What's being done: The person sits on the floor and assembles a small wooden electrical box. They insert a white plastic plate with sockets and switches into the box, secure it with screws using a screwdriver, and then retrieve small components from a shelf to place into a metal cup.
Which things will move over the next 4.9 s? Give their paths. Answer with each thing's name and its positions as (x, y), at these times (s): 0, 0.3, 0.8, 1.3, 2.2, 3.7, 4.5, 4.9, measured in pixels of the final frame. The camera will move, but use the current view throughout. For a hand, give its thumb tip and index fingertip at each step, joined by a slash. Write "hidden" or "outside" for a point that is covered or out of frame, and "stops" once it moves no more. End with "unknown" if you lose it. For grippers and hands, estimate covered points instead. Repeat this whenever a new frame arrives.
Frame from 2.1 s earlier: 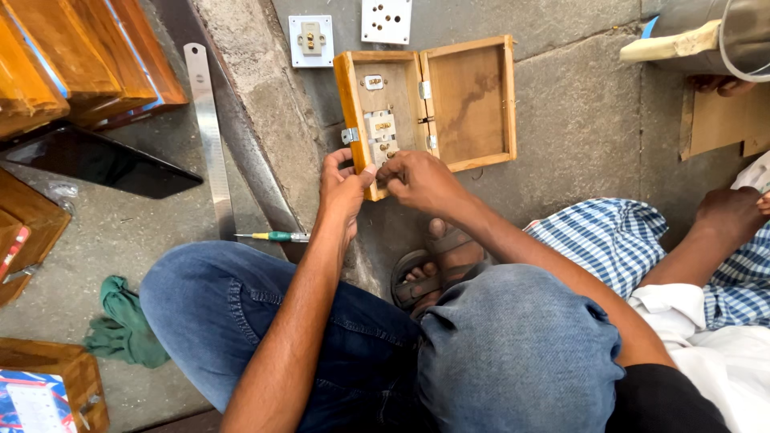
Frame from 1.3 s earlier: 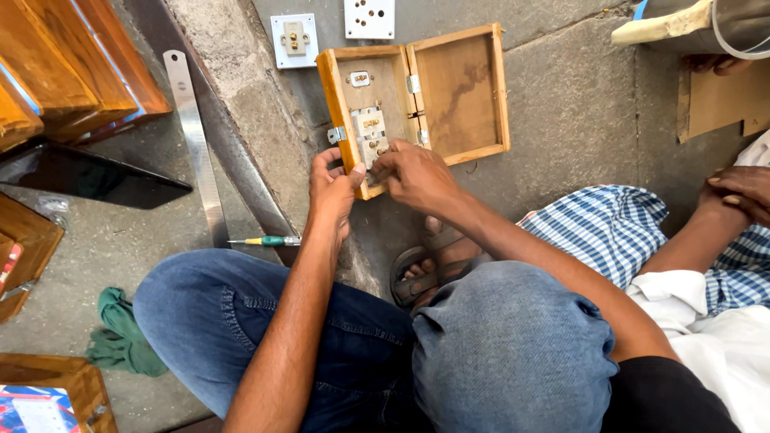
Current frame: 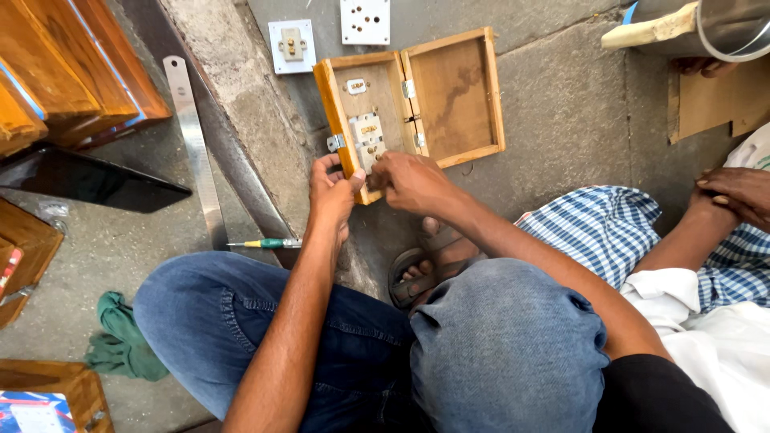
hinged wooden switch box with blue printed face: (407, 109) (429, 107) (465, 119) (419, 61) (445, 63) (449, 87) (440, 87) (424, 86)
green and yellow screwdriver: (268, 244) (268, 244) (268, 244) (268, 244) (654, 52) (500, 113) (482, 109) (465, 106)
left hand: (361, 172)/(342, 157) (395, 162)/(375, 151) (434, 192)/(432, 131) (447, 111)/(423, 85) (425, 58)/(420, 82) (419, 96)/(427, 104) (415, 99)/(422, 105) (402, 100)/(409, 103)
right hand: (389, 185)/(374, 181) (395, 195)/(401, 159) (517, 173)/(496, 141) (301, 161)/(295, 156) (603, 75)/(578, 37) (489, 132)/(483, 119) (474, 132)/(473, 114) (461, 125)/(459, 98)

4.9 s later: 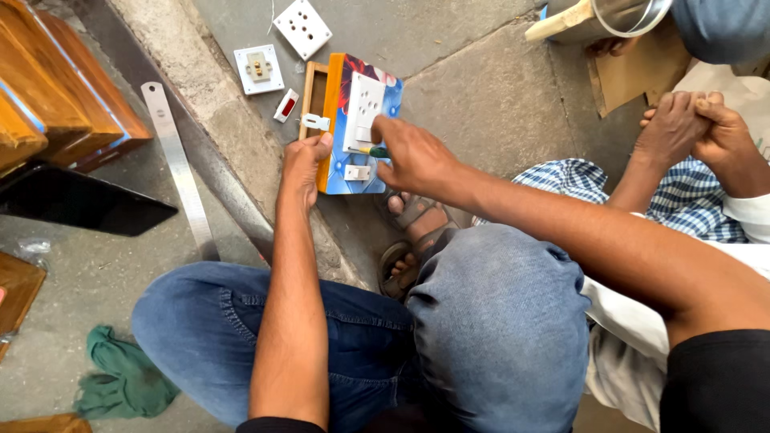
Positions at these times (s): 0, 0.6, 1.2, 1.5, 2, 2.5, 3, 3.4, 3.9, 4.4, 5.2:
hinged wooden switch box with blue printed face: (353, 123) (341, 122) (338, 123) (333, 130) (329, 128) (327, 124) (327, 125) (329, 130) (329, 127) (333, 126) (342, 130)
green and yellow screwdriver: (378, 152) (370, 149) (365, 152) (361, 153) (358, 151) (357, 152) (357, 154) (357, 159) (356, 157) (357, 158) (384, 156)
left hand: (331, 136)/(340, 138) (317, 138)/(328, 139) (313, 139)/(324, 139) (309, 141)/(321, 139) (289, 143)/(305, 132) (282, 129)/(306, 136) (290, 132)/(308, 130) (288, 116)/(311, 132) (292, 113)/(316, 123) (295, 110)/(318, 114) (314, 114)/(335, 125)
right hand: (382, 163)/(379, 139) (356, 152)/(369, 154) (361, 162)/(367, 150) (353, 156)/(357, 137) (356, 164)/(351, 153) (357, 165)/(351, 152) (358, 164)/(350, 151) (363, 173)/(349, 156) (366, 174)/(349, 152) (379, 195)/(354, 148) (384, 166)/(383, 154)

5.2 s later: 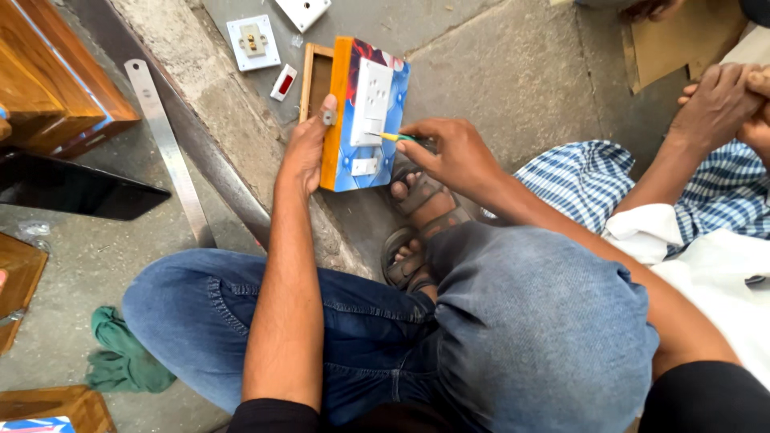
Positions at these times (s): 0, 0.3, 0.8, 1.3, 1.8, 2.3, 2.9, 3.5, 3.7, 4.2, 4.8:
hinged wooden switch box with blue printed face: (357, 114) (356, 113) (363, 110) (360, 110) (358, 112) (357, 110) (355, 112) (348, 112) (362, 109) (394, 101) (388, 101)
green and yellow screwdriver: (401, 138) (422, 152) (416, 151) (408, 152) (405, 152) (404, 153) (403, 152) (396, 149) (414, 147) (435, 168) (426, 166)
left hand: (327, 99)/(350, 110) (324, 97)/(353, 106) (320, 93)/(358, 118) (320, 77)/(351, 83) (321, 75)/(344, 80) (321, 75)/(347, 83) (319, 82)/(347, 87) (312, 80)/(340, 87) (330, 81)/(354, 90) (358, 76)/(370, 79) (360, 81)/(373, 83)
right hand: (401, 148)/(400, 137) (420, 162)/(420, 146) (420, 165)/(420, 149) (412, 165)/(413, 150) (416, 174)/(402, 151) (414, 169)/(398, 148) (399, 153)/(412, 158) (396, 158)/(398, 145) (414, 160)/(415, 145) (436, 179)/(436, 163) (430, 178)/(430, 162)

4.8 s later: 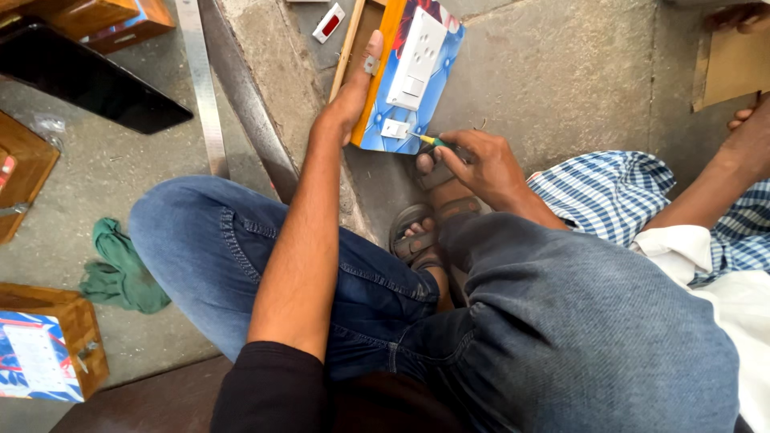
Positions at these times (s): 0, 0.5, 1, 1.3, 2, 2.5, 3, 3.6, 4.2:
hinged wooden switch box with blue printed face: (402, 72) (402, 73) (397, 73) (394, 75) (395, 79) (393, 82) stops
left hand: (373, 45)/(388, 55) (380, 51)/(385, 70) (376, 51)/(390, 64) (372, 56)/(390, 66) (373, 59)/(391, 71) (362, 58)/(388, 66) (362, 58)/(386, 66) (358, 58)/(386, 68) (356, 61)/(384, 69)
right hand: (439, 155)/(440, 138) (434, 152)/(440, 142) (430, 143)/(440, 136) (427, 149)/(437, 136) (429, 140)/(437, 145) (430, 152)/(427, 137) (430, 155)/(423, 139) (440, 161)/(418, 135) (421, 147)/(426, 132)

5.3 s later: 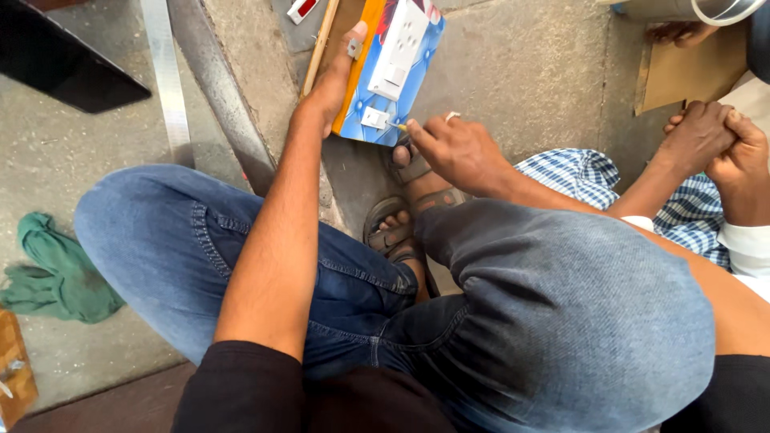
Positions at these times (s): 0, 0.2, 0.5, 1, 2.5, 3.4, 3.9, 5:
hinged wooden switch box with blue printed face: (383, 65) (380, 60) (384, 60) (389, 67) (387, 58) (384, 60) (402, 49) (416, 42)
green and yellow screwdriver: (414, 132) (412, 129) (414, 124) (411, 135) (409, 127) (415, 132) (450, 129) (493, 124)
left hand: (356, 33)/(370, 48) (349, 29)/(370, 40) (349, 27)/(378, 41) (362, 38)/(359, 89) (362, 38)/(382, 76) (371, 41)/(382, 84) (391, 97)/(399, 94) (436, 126)/(438, 122)
right hand: (429, 149)/(414, 124) (429, 154)/(409, 121) (413, 128)/(412, 125) (417, 149)/(414, 127) (405, 130)/(414, 132) (418, 129)/(422, 130) (453, 144)/(453, 127) (495, 127)/(492, 115)

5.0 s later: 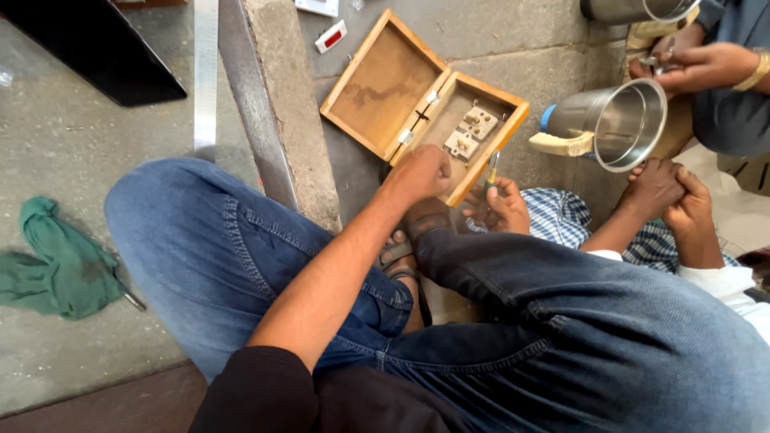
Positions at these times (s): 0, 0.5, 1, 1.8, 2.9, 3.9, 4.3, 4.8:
hinged wooden switch box with blue printed face: (427, 111) (430, 106) (424, 115) (414, 105) (409, 100) (410, 94) (408, 97) (407, 103)
green and yellow screwdriver: (491, 180) (492, 175) (452, 163) (435, 160) (421, 160) (422, 159) (416, 157) (425, 164)
left hand: (442, 180)/(443, 177) (443, 172)/(449, 174) (418, 112)/(408, 142) (372, 104)/(383, 118) (372, 105)/(379, 123) (374, 98)/(383, 117) (374, 100)/(378, 122) (376, 102)/(380, 125)
right hand: (493, 183)/(490, 173) (494, 186)/(493, 176) (456, 170)/(452, 157) (434, 173)/(436, 157) (420, 181)/(414, 156) (430, 180)/(406, 150) (412, 164)/(405, 148) (423, 176)/(425, 152)

